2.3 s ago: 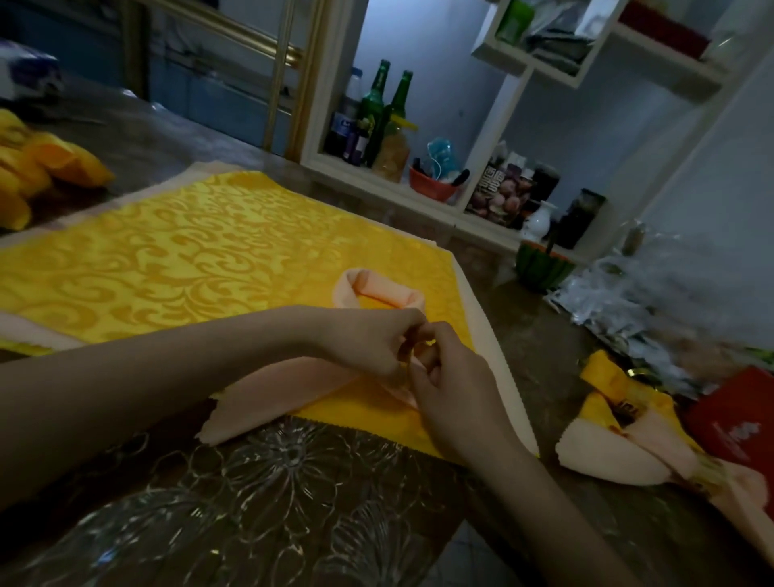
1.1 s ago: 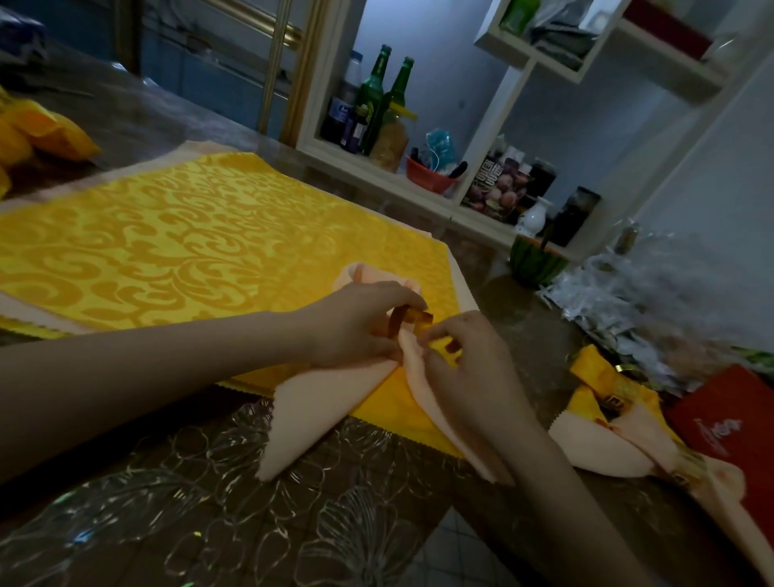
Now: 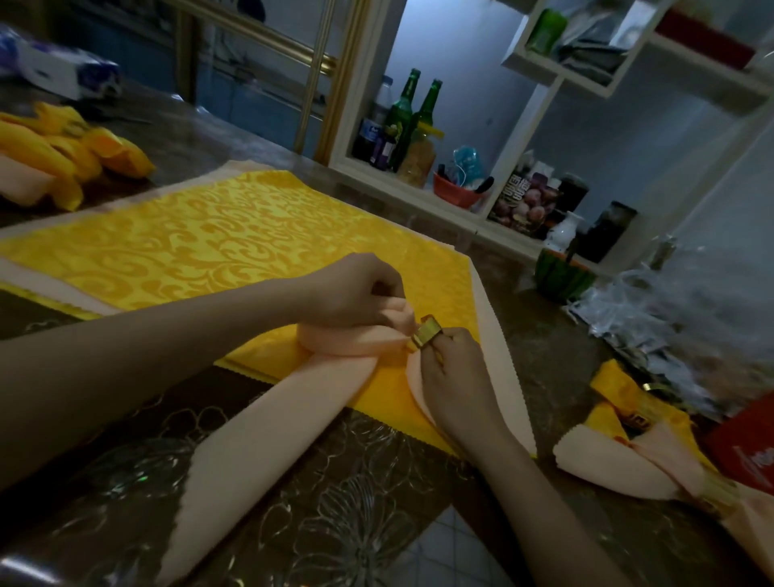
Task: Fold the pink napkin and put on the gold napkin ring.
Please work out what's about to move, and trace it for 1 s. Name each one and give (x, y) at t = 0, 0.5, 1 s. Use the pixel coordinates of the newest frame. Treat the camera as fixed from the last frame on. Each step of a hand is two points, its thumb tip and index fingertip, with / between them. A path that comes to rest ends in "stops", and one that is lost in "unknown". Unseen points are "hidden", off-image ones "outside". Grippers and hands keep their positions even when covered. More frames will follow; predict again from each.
pink cloth napkin: (369, 341) (353, 370) (332, 395)
gold napkin ring: (426, 332) (416, 349) (403, 347)
left hand: (403, 314)/(402, 303) (394, 350)/(404, 308) (409, 380)/(420, 325)
right hand: (423, 340)/(416, 361) (405, 354)/(391, 344) (390, 354)/(387, 362)

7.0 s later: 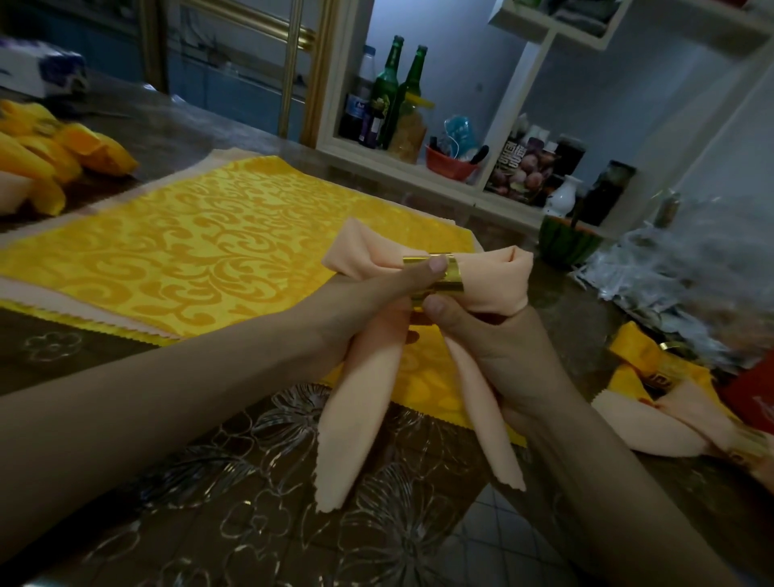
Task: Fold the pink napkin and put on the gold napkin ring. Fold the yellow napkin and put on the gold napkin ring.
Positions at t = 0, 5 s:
pink cloth napkin: (417, 281) (558, 303)
gold napkin ring: (440, 274) (571, 293)
yellow patterned napkin: (260, 248) (320, 263)
left hand: (452, 271)/(448, 288) (407, 353)/(397, 363)
right hand: (429, 306)/(427, 275) (492, 333)/(465, 302)

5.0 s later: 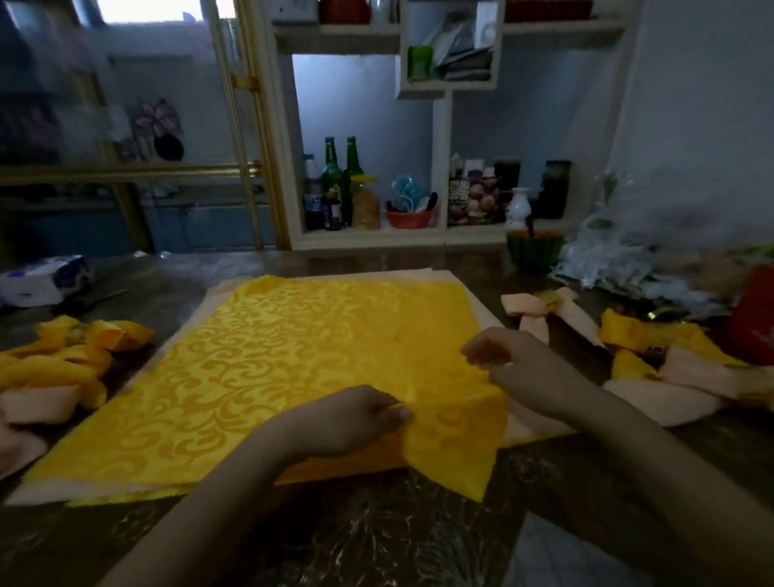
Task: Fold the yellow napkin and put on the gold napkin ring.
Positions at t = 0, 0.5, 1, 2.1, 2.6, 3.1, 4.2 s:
yellow patterned napkin: (321, 363) (325, 402) (329, 447) (320, 432) (311, 441) (321, 444) (351, 420)

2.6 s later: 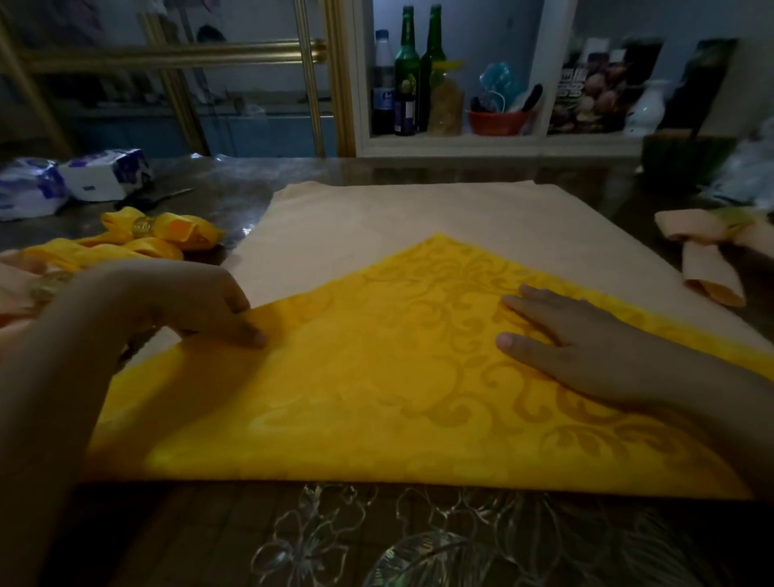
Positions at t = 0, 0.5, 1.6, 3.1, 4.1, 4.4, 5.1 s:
yellow patterned napkin: (423, 375) (435, 381) (489, 357) (471, 355) (444, 366) (447, 360) (443, 375)
right hand: (493, 335)/(488, 289) (492, 339)/(488, 292) outside/(770, 363) (551, 403)/(548, 340) (490, 258)/(488, 238) (472, 254)/(483, 235) (451, 253)/(452, 258)

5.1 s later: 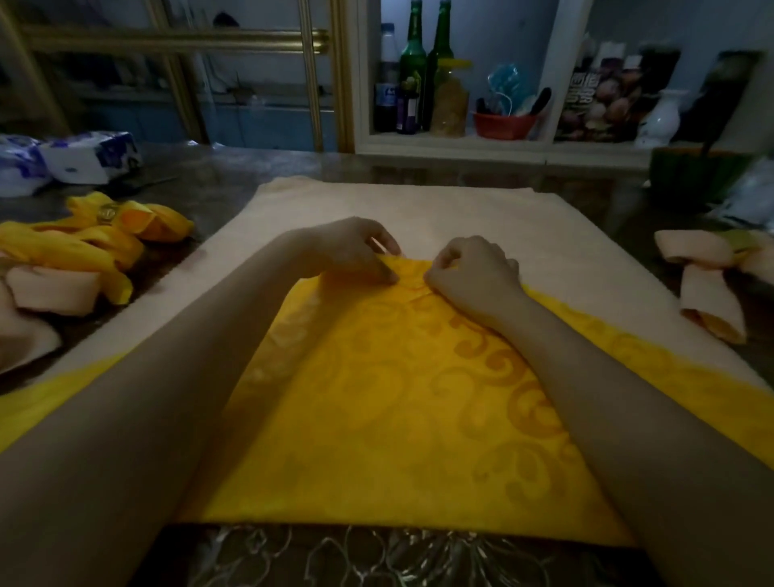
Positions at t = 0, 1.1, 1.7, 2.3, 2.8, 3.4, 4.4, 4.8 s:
left hand: (394, 274)/(401, 257) (403, 277)/(409, 257) (394, 278)/(394, 269) (383, 275)/(391, 266) (372, 272)/(385, 262) (374, 274)/(382, 268) (386, 280)/(380, 273) (390, 283)/(390, 269)
right hand: (428, 262)/(430, 267) (438, 250)/(439, 255) (434, 276)/(428, 277) (434, 277)/(431, 265) (435, 264)/(435, 262) (443, 279)/(431, 270) (445, 288)/(438, 285) (436, 298)/(426, 288)

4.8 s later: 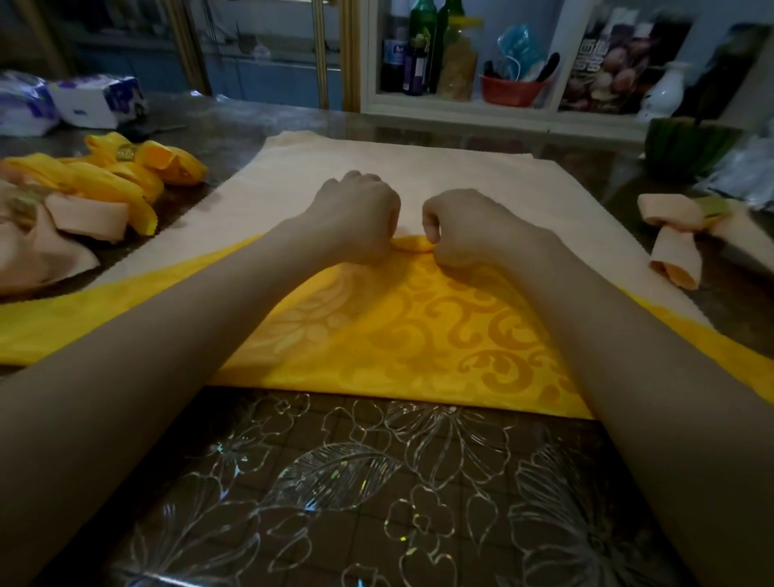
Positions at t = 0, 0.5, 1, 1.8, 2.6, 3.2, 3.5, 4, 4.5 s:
left hand: (394, 227)/(394, 216) (397, 232)/(401, 225) (411, 234)/(403, 227) (388, 263)/(393, 248) (399, 260)/(407, 244) (406, 245)/(408, 235) (402, 253)/(408, 241) (408, 259)/(413, 238) (413, 274)/(408, 261)
right hand: (434, 243)/(426, 233) (427, 241)/(424, 237) (427, 253)/(422, 249) (428, 270)/(423, 255) (424, 271)/(415, 252) (426, 254)/(417, 248) (430, 249)/(421, 236) (423, 269)/(421, 250) (427, 270)/(421, 267)

